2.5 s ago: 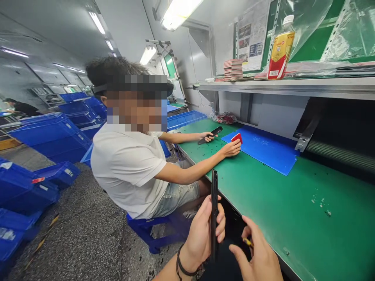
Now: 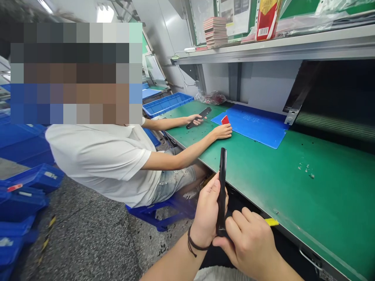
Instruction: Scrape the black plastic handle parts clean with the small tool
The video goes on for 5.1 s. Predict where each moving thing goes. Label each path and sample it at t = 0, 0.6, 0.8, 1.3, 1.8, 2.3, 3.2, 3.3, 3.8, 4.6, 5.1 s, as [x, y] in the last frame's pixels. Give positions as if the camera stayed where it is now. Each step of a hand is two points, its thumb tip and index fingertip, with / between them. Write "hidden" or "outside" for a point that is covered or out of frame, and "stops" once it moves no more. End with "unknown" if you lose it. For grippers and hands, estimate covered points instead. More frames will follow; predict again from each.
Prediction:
black plastic handle part: [222, 191] [209, 192] [209, 193] [228, 198] [226, 218] [230, 233] [234, 219] [233, 213] [240, 217] [235, 219] [235, 218]
yellow-handled scraping knife: [269, 222] [267, 238] [235, 228] [253, 231] [263, 222] [273, 212] [288, 221] [279, 213] [257, 216] [288, 209] [295, 205]
left hand: [221, 176]/[227, 178] [207, 176]/[211, 177] [205, 176]/[210, 177] [217, 190]/[213, 178] [223, 207]/[223, 215] [228, 216]/[222, 222] [225, 201]/[230, 220] [226, 199]/[233, 217] [237, 224]/[230, 228] [234, 215]/[233, 228] [233, 211]/[233, 227]
right hand: [216, 244]/[231, 236] [234, 223]/[230, 213] [231, 222]/[229, 221] [236, 220]/[237, 219] unknown

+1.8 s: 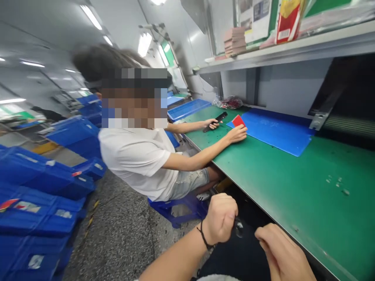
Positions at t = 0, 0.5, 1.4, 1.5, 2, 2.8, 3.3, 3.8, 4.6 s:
black plastic handle part: [237, 226] [241, 243] [247, 230] [246, 222] [253, 229] [247, 230] [247, 228] [241, 234] [243, 223]
yellow-handled scraping knife: [279, 239] [292, 230] [312, 244] [300, 232] [273, 231] [312, 229] [321, 226] [307, 231] [299, 243]
left hand: [234, 214]/[235, 223] [239, 225]/[233, 231] [237, 208]/[241, 230] [238, 206]/[245, 228] [249, 235]/[241, 238] [246, 225]/[244, 239] [245, 221]/[245, 239] [243, 198]/[247, 222] [240, 178]/[242, 201]

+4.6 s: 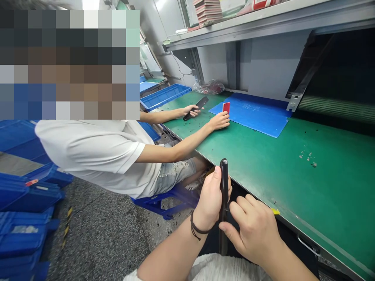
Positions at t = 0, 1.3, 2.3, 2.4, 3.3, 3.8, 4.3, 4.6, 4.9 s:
black plastic handle part: [224, 205] [200, 189] [226, 190] [229, 190] [222, 221] [223, 221] [228, 218] [227, 210] [230, 213]
yellow-handled scraping knife: [274, 212] hidden [255, 224] [260, 220] [240, 227] [280, 220] [292, 228] [248, 222] [289, 212]
left hand: [220, 162]/[224, 184] [185, 163]/[192, 172] [215, 200]/[213, 193] [207, 204]/[209, 190] [222, 211]/[219, 215] [220, 209]/[218, 215] [224, 198]/[221, 214] [224, 191]/[219, 211] [227, 193]/[219, 212]
right hand: [221, 223]/[233, 220] [233, 215]/[226, 204] [241, 213]/[239, 215] [245, 210]/[243, 214] [230, 252]/[238, 234] [221, 249]/[244, 243] [227, 238]/[243, 235] [239, 225]/[245, 220] [229, 229]/[246, 221]

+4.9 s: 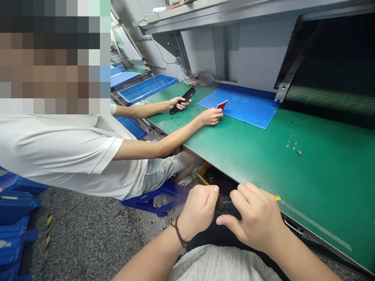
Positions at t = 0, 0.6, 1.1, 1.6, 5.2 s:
black plastic handle part: [221, 205] [222, 199] [222, 196] [217, 190] [216, 134]
yellow-handled scraping knife: [277, 198] [275, 196] [279, 188] [246, 196] hidden
left hand: [217, 185]/[210, 205] [219, 183]/[213, 205] [216, 183]/[211, 202] [210, 179]/[208, 195] unknown
right hand: [218, 221]/[236, 211] [222, 207]/[236, 205] [223, 205]/[240, 201] [239, 195]/[235, 189] unknown

